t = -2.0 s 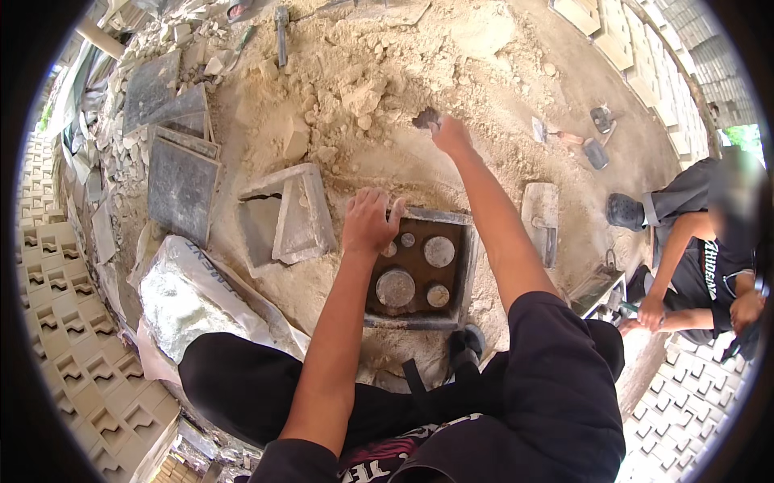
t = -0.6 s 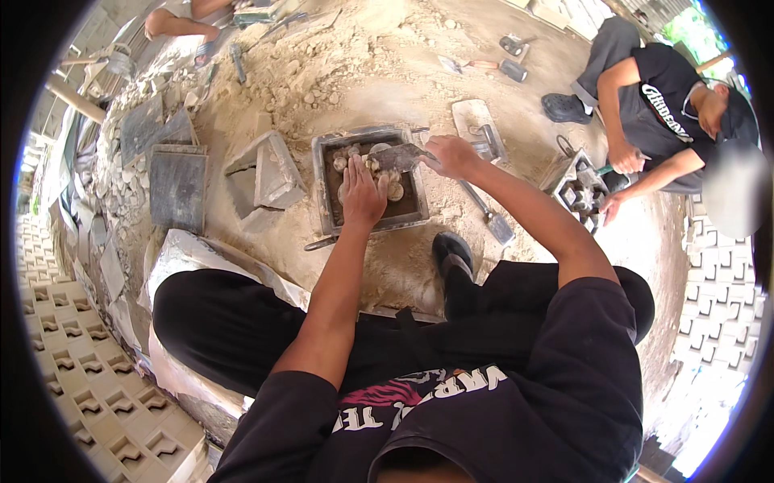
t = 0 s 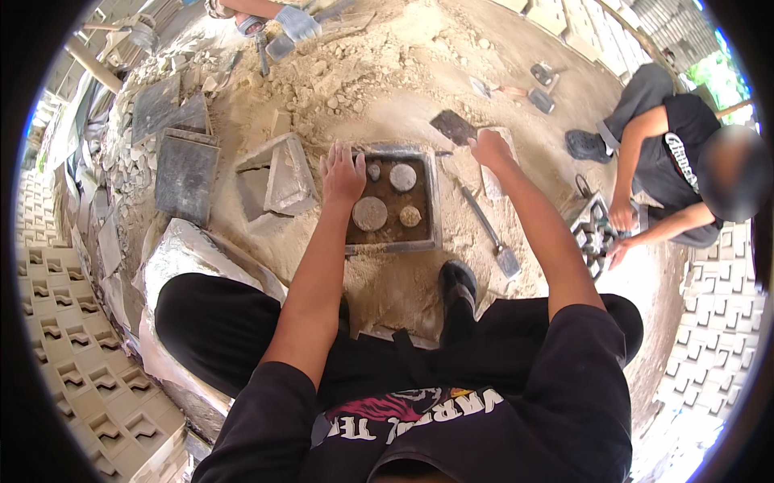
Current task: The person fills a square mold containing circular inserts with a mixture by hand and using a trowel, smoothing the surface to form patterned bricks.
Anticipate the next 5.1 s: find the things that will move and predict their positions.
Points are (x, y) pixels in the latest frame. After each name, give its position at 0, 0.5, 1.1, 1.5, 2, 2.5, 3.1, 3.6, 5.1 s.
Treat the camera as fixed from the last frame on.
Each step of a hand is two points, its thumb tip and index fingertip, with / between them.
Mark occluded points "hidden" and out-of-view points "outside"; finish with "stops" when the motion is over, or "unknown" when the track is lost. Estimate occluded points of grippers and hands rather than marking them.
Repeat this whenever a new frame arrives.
flat-bladed trowel: (468, 136) (412, 129) (407, 130) (407, 130) (407, 130) (408, 133) (446, 93) (439, 163) (392, 156)
left hand: (360, 157)/(347, 144) (360, 157)/(349, 145) (322, 156)/(332, 152) (319, 162)/(333, 170) (350, 153)/(337, 141) (362, 171)/(342, 149) (366, 178)/(347, 155) (436, 221)/(420, 188) (343, 180)/(331, 159)
right hand: (469, 142)/(480, 143) (416, 133)/(426, 129) (375, 255)/(392, 246) (338, 237)/(352, 238) (413, 129)/(417, 129) (422, 137)/(430, 134) (457, 100)/(465, 95) (451, 169)/(464, 170) (392, 168)/(404, 165)

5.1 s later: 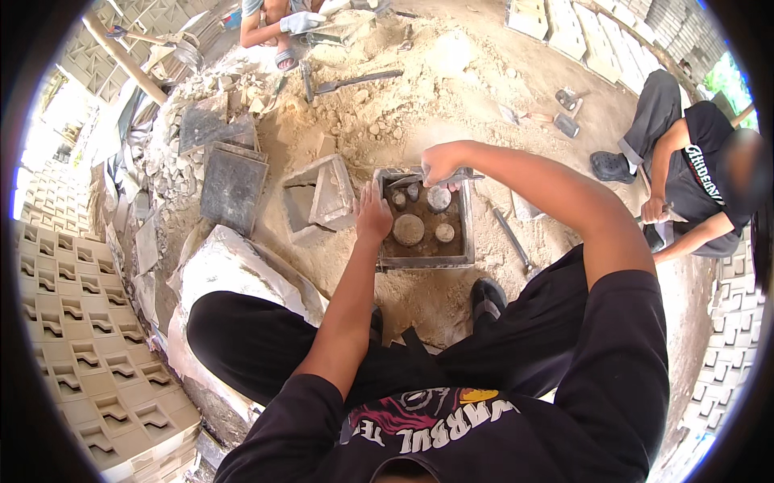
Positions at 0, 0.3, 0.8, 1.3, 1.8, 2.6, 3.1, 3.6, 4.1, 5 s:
flat-bladed trowel: (429, 178) (428, 172) (428, 169) (427, 163) (426, 177) (427, 176) (438, 174) (470, 184) (480, 205) (413, 207)
left hand: (384, 200)/(373, 180) (383, 199)/(373, 177) (383, 203)/(373, 177) (385, 208)/(374, 177) (385, 211)/(367, 195) (385, 193)/(375, 176) (401, 200)/(392, 180) (403, 197)/(392, 178) (383, 188)/(379, 177) (345, 177)/(365, 179)
right hand: (429, 188)/(440, 186) (449, 177)/(457, 180) (429, 179)/(445, 176) (432, 168)/(441, 167) (442, 187)/(446, 180) (445, 185)/(447, 180) (460, 177)/(457, 175) (480, 190)/(482, 197) (483, 205)/(499, 205) (401, 211)/(408, 215)

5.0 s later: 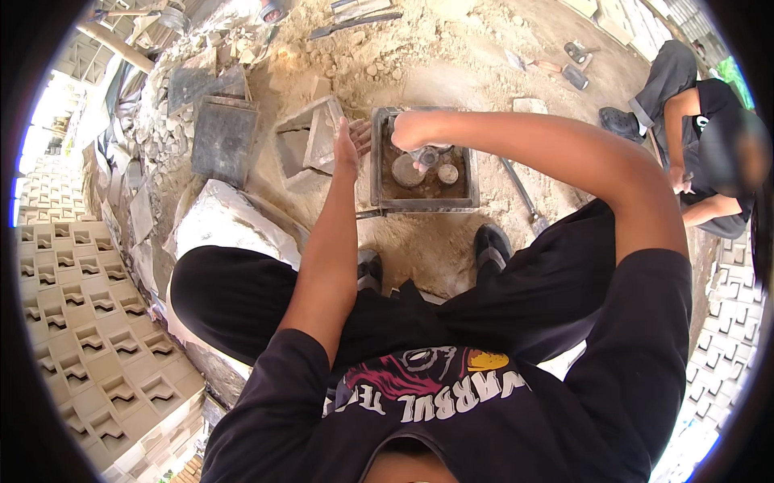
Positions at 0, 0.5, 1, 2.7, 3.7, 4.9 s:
flat-bladed trowel: (414, 147) (411, 179) (407, 187) (411, 184) (379, 152) (383, 115)
left hand: (340, 118)/(362, 121) (349, 116)/(367, 119) (353, 116)/(368, 119) (362, 138)/(364, 135) (366, 146)/(369, 141) (366, 145)/(372, 142)
right hand: (400, 150)/(409, 155) (410, 184)/(418, 184) (439, 201)/(444, 199) (440, 186)/(447, 188) (370, 162)/(375, 152) (369, 111)/(390, 115)

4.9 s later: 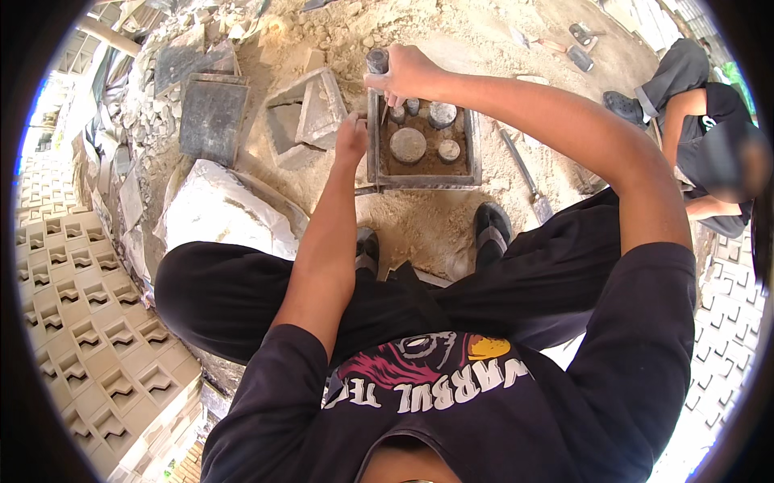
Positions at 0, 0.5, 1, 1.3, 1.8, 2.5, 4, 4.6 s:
flat-bladed trowel: (382, 87) (416, 63) (398, 69) (401, 74) (448, 71) (475, 72) (429, 154) (455, 128)
left hand: (361, 119)/(368, 115) (365, 113)/(366, 111) (367, 113)/(367, 113) (367, 113)/(367, 113) (375, 105)/(365, 95) (382, 101)/(370, 88) (358, 102)/(367, 92) (372, 103)/(367, 93)
right hand: (367, 82)/(390, 87) (394, 49)/(422, 58) (384, 63)/(393, 37) (388, 69)/(396, 45) (426, 53)/(459, 61) (471, 37)/(508, 65) (432, 165)/(441, 146) (460, 121)/(465, 105)

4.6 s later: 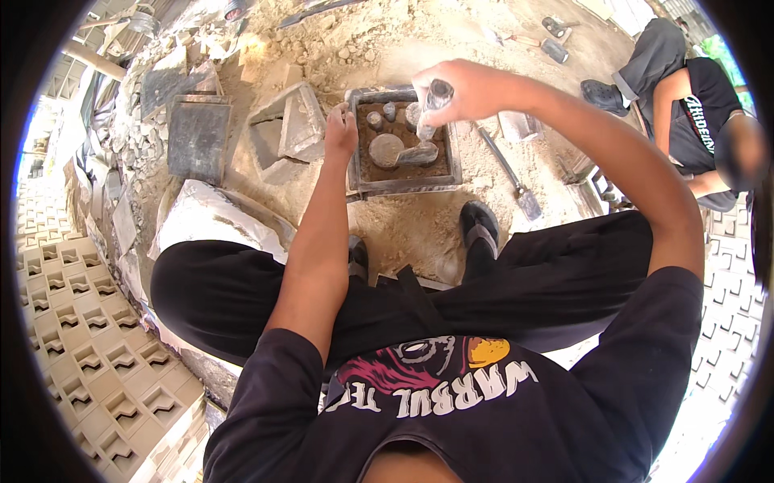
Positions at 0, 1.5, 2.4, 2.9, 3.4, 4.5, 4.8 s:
flat-bladed trowel: (427, 128) (419, 82) (393, 97) (415, 101) (449, 78) (458, 83) (471, 34)
left hand: (350, 113)/(345, 103) (364, 118)/(357, 107) (363, 106)/(365, 91) (360, 105)/(361, 95) (420, 127)/(415, 101) (417, 110)/(411, 88) (403, 93)/(391, 84)
right hand: (431, 121)/(436, 105) (418, 50)/(434, 74) (388, 85)/(404, 94) (404, 79)/(425, 90) (444, 40)/(475, 64) (461, 46)/(481, 64) (493, 27)/(499, 33)

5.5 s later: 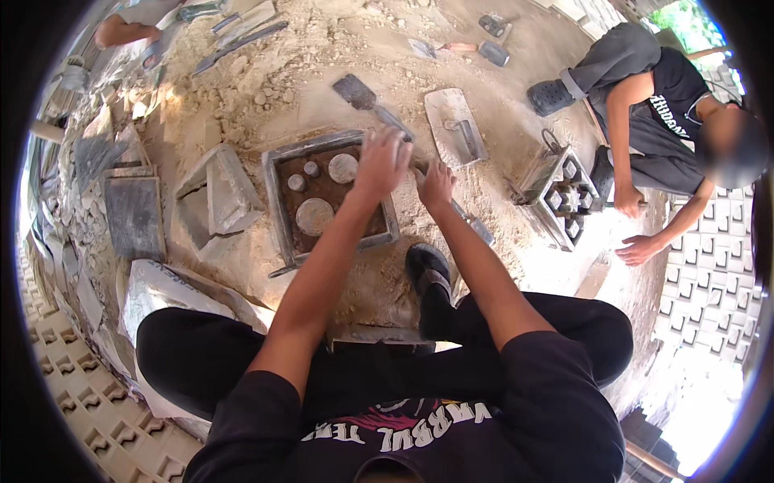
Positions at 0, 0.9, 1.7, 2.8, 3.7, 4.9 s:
long-handled metal tamper: (457, 208) (385, 167) (364, 113) (369, 128) (370, 133) (379, 148)
left hand: (406, 147)/(399, 131) (277, 164)/(270, 173) (263, 174)/(276, 195) (269, 160)/(266, 182) (268, 160)/(273, 186) (267, 160)/(274, 188)
right hand: (414, 168)/(429, 161) (451, 73)/(430, 125) (385, 89)/(390, 118) (391, 96)/(385, 118) (394, 96)/(393, 124) (401, 105)/(395, 133)

